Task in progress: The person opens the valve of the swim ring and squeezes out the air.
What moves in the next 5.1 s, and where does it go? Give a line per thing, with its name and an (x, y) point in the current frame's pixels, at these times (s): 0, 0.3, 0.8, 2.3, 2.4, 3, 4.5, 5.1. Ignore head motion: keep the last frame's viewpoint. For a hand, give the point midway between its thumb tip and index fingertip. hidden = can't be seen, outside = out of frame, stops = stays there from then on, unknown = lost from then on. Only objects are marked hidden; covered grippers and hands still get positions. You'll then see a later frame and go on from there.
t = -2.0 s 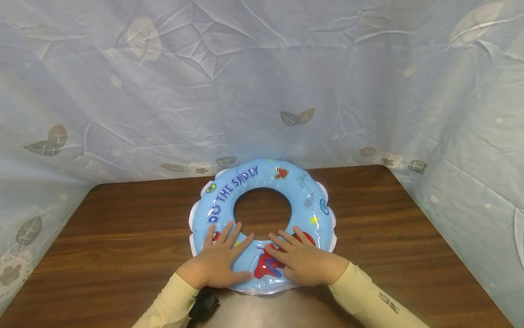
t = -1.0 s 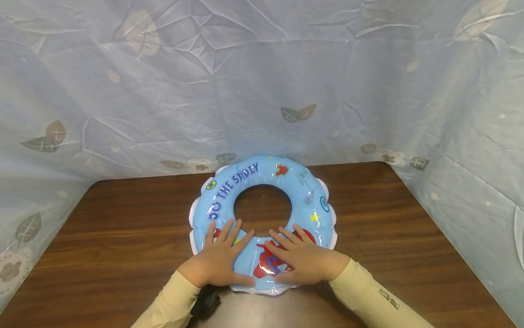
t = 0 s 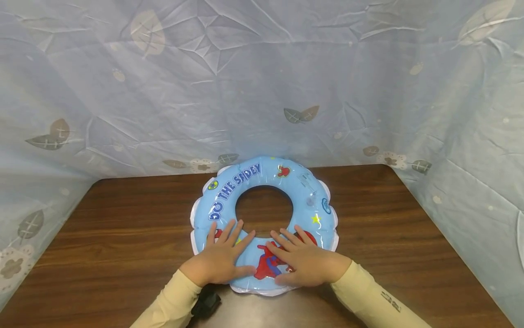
right hand: (270, 261) (270, 261) (272, 255) (286, 247) (286, 246) (285, 246) (281, 240) (287, 243)

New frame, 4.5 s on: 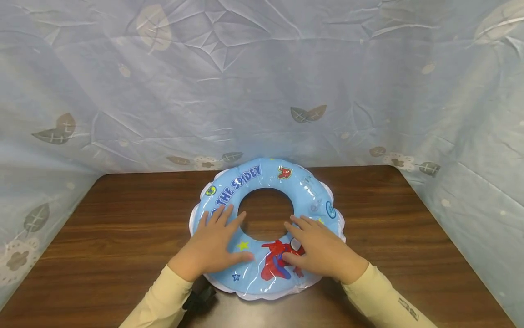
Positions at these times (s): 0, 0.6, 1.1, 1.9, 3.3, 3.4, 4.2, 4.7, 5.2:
left hand: (248, 233) (242, 239) (243, 240) (244, 240) (256, 245) (255, 243) (247, 239) (247, 243) (249, 244)
right hand: (284, 240) (290, 243) (289, 244) (288, 243) (306, 222) (309, 221) (270, 259) (275, 264) (275, 266)

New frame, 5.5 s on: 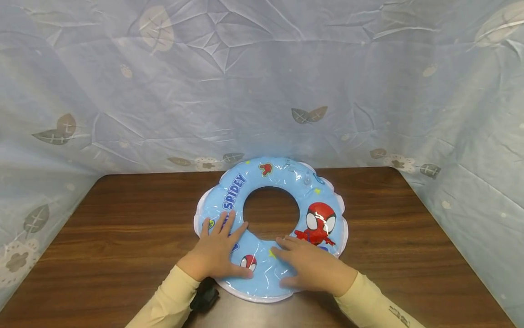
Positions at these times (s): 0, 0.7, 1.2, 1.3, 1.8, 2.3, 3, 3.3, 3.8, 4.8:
right hand: (275, 268) (277, 265) (296, 236) (296, 238) (297, 243) (296, 243) (296, 242) (296, 242) (295, 243) (290, 256)

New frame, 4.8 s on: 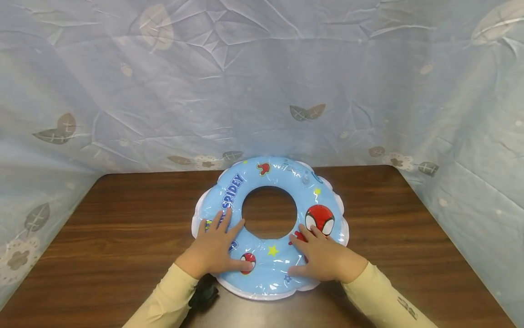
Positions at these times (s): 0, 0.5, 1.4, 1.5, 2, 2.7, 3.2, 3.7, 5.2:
right hand: (289, 254) (289, 255) (299, 241) (299, 241) (298, 237) (300, 234) (299, 235) (300, 234) (296, 243)

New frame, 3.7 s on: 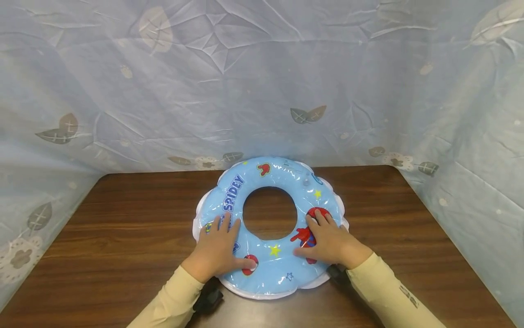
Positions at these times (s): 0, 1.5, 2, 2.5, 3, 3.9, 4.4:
right hand: (300, 234) (296, 243) (296, 236) (300, 227) (301, 231) (299, 234) (293, 252)

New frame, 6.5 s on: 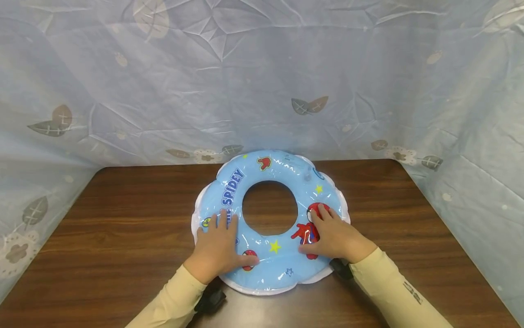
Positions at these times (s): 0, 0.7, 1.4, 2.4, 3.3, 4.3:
right hand: (305, 231) (302, 228) (297, 246) (303, 233) (306, 235) (307, 229)

